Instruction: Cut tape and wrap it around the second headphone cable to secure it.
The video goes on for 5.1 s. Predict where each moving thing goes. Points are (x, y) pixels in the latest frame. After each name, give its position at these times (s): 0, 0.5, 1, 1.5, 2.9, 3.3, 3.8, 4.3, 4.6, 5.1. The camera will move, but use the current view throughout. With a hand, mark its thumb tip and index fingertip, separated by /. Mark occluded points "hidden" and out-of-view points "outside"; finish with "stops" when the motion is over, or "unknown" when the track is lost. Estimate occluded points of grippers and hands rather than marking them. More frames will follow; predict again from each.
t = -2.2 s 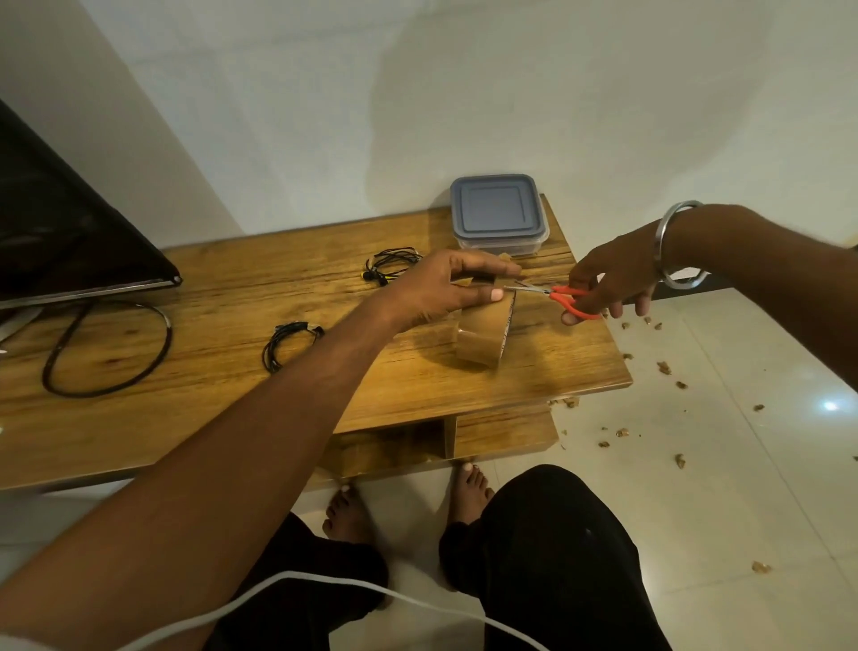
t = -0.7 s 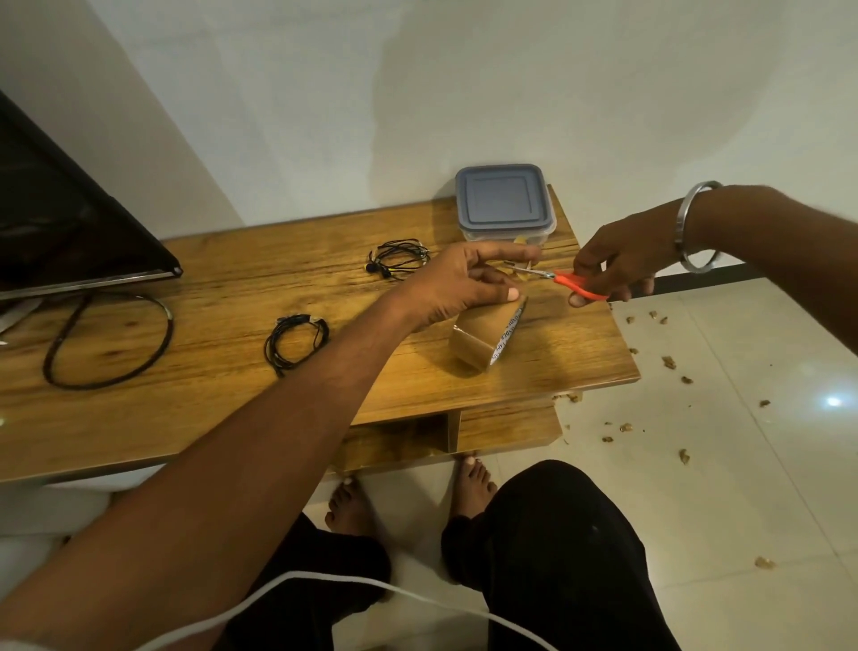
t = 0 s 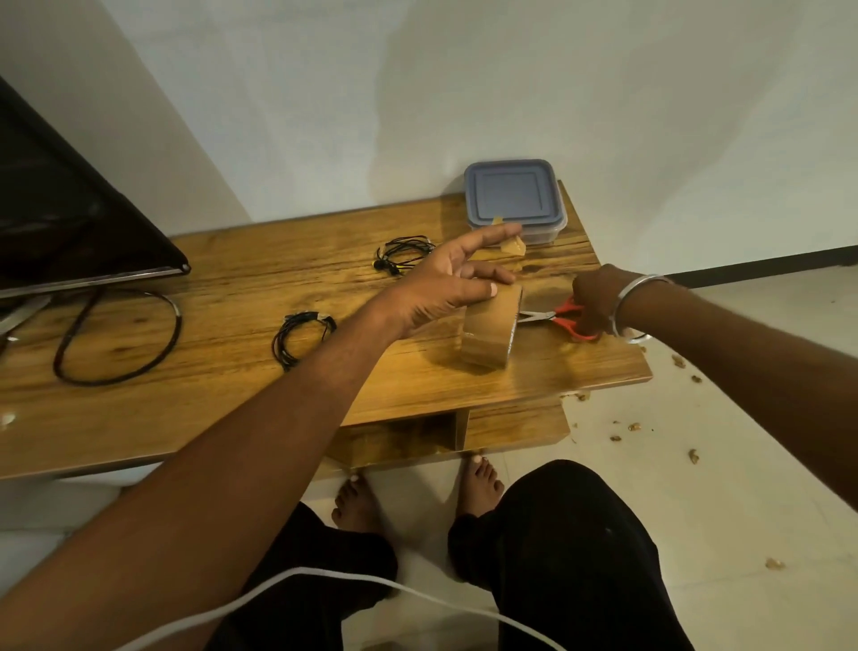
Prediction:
orange-handled scissors: (560, 318) (553, 321) (526, 318) stops
small piece of brown tape: (509, 242) (498, 233) (456, 235) (414, 252) (446, 240) (441, 240) (428, 250) (429, 259) (425, 257) (428, 247)
black earphones with yellow tips: (405, 255) (405, 255) (405, 255) (405, 255) (414, 255) (412, 250) (401, 251) (399, 259) (397, 260) (385, 242)
left hand: (495, 295)/(517, 234) (479, 299)/(504, 227) (454, 292)/(459, 211) (409, 303)/(400, 231) (426, 271)/(411, 254) (403, 252)/(402, 244) (398, 258)/(394, 262) (395, 283)/(391, 256) (394, 279)/(384, 263) (378, 242)/(389, 257)
right hand: (564, 329)/(587, 314) (575, 311)/(569, 297) (507, 295)/(501, 286) (479, 296)/(480, 283) (454, 232)/(459, 236) (448, 232)/(454, 237) (435, 241)/(440, 247) (433, 251)/(436, 253) (434, 250)/(436, 254) (435, 242)/(440, 250)

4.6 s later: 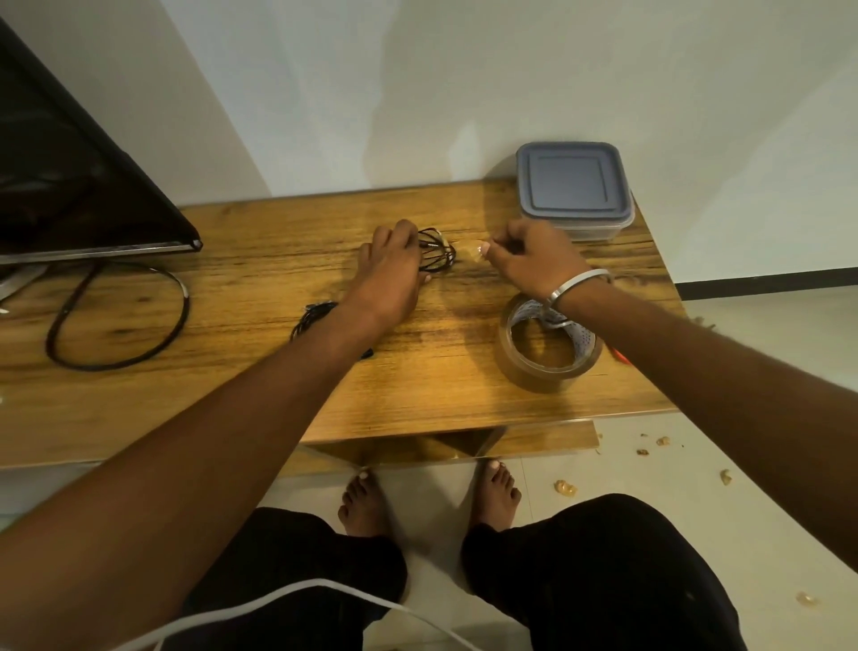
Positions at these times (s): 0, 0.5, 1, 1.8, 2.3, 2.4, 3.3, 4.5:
small piece of brown tape: (471, 250) (477, 239) (474, 239) (443, 223) (445, 228) (444, 223) (441, 250) (429, 246)
black earphones with yellow tips: (434, 250) (426, 228) (417, 232) (448, 253) (456, 255) (456, 254) (449, 256) (437, 275)
left hand: (430, 271)/(419, 252) (417, 229)/(427, 246) (406, 221)/(428, 232) (436, 231)/(451, 245) (445, 216)/(461, 246) (445, 218)/(463, 244) (440, 229)/(429, 185) (430, 239)/(435, 220)
right hand: (482, 242)/(484, 246) (486, 233)/(491, 243) (484, 226)/(481, 239) (454, 224)/(453, 241) (445, 225)/(449, 248) (444, 224)/(451, 247) (446, 250)/(455, 208) (439, 250)/(438, 247)

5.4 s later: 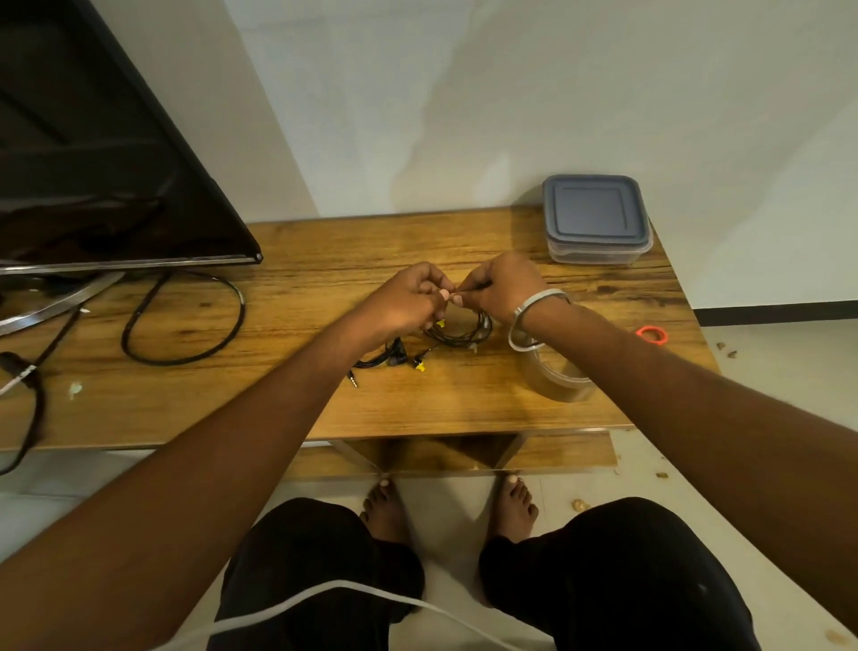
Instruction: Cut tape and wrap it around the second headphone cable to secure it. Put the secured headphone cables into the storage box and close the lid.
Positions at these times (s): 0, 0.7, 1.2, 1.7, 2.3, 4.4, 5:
small piece of brown tape: (453, 301) (461, 338) stops
black earphones with yellow tips: (456, 326) (455, 354) stops
clear plastic storage box: (598, 243) (598, 243) (598, 243) (595, 241) (477, 280) (471, 261) (471, 261)
blue-grey box lid: (595, 209) (595, 209) (595, 209) (593, 207) (477, 244) (566, 252) (563, 257)
left hand: (445, 294)/(449, 291) (447, 326)/(454, 324) (524, 245)/(519, 251) (546, 232)/(543, 227) (422, 286)/(433, 271) (376, 313)/(375, 306) (351, 336)/(351, 329)
right hand: (453, 295)/(455, 291) (482, 321)/(465, 316) (612, 228)/(593, 226) (635, 228)/(651, 215) (517, 263)/(535, 245) (586, 271)/(595, 275) (487, 305)/(479, 305)

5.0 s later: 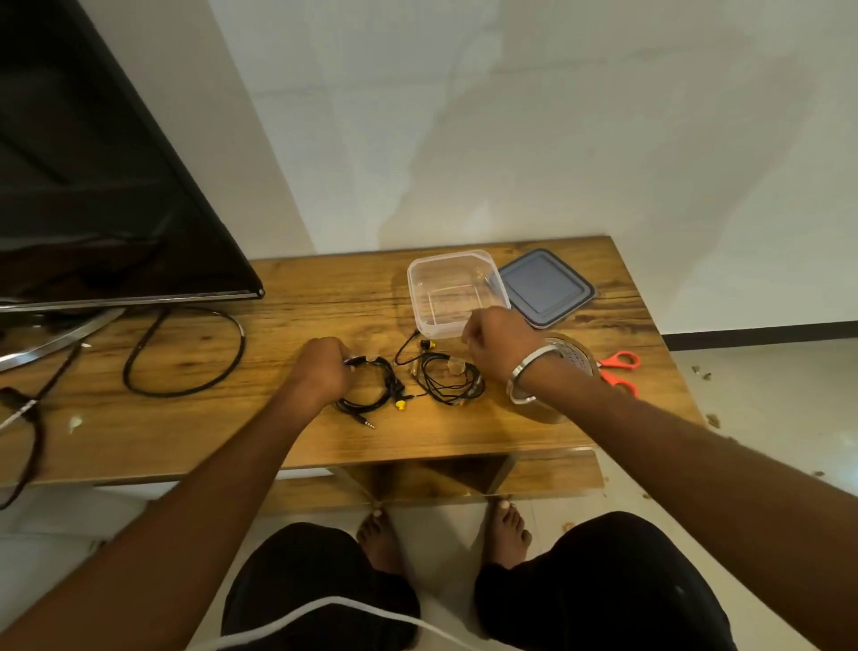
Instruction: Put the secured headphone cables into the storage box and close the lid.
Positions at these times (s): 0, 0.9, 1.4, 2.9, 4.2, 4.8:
black earphones with yellow tips: (445, 376) (433, 382) (432, 384) (446, 245) (454, 303) (454, 303)
coiled black earphones: (367, 384) (383, 272) (469, 295) (456, 307) stops
left hand: (348, 366)/(348, 359) (364, 246)/(369, 245) (452, 279)/(459, 282) (412, 304)/(401, 290) (423, 290)/(424, 288) (423, 289)/(424, 278)
right hand: (476, 334)/(468, 334) (465, 360)/(457, 350) (462, 353)/(455, 348) (468, 240)/(464, 235) (513, 259)/(497, 251) (566, 299)/(597, 276)

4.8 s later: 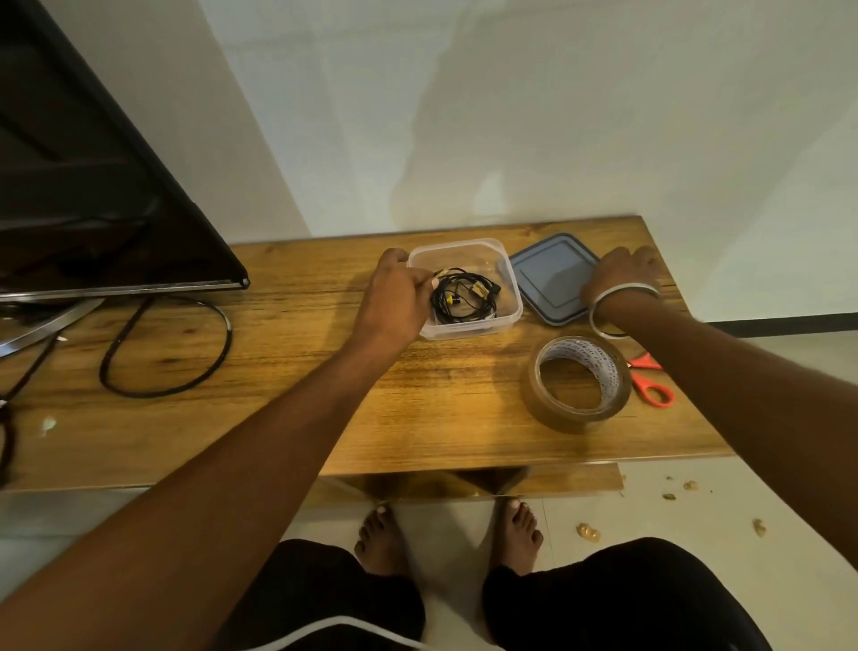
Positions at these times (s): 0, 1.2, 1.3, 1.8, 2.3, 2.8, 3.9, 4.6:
clear plastic storage box: (464, 289) (470, 300) (470, 299) (476, 314) (474, 314) (473, 314) (578, 270) (591, 274)
blue-grey box lid: (558, 278) (467, 266) (466, 271) (469, 280) (470, 286) (471, 290) (581, 242) (593, 244)
left hand: (428, 278)/(429, 266) (412, 288)/(427, 274) (411, 275)/(429, 278) (431, 279)/(424, 268) (446, 310)/(436, 264) (444, 332)/(442, 261) (554, 281)/(535, 240) (579, 365)/(527, 347)
right hand: (589, 289)/(625, 262) (435, 314)/(442, 296) (426, 324)/(433, 301) (515, 268)/(538, 276) (511, 288)/(513, 282) (515, 292)/(513, 281) (633, 257)/(629, 249) (620, 377)/(610, 343)

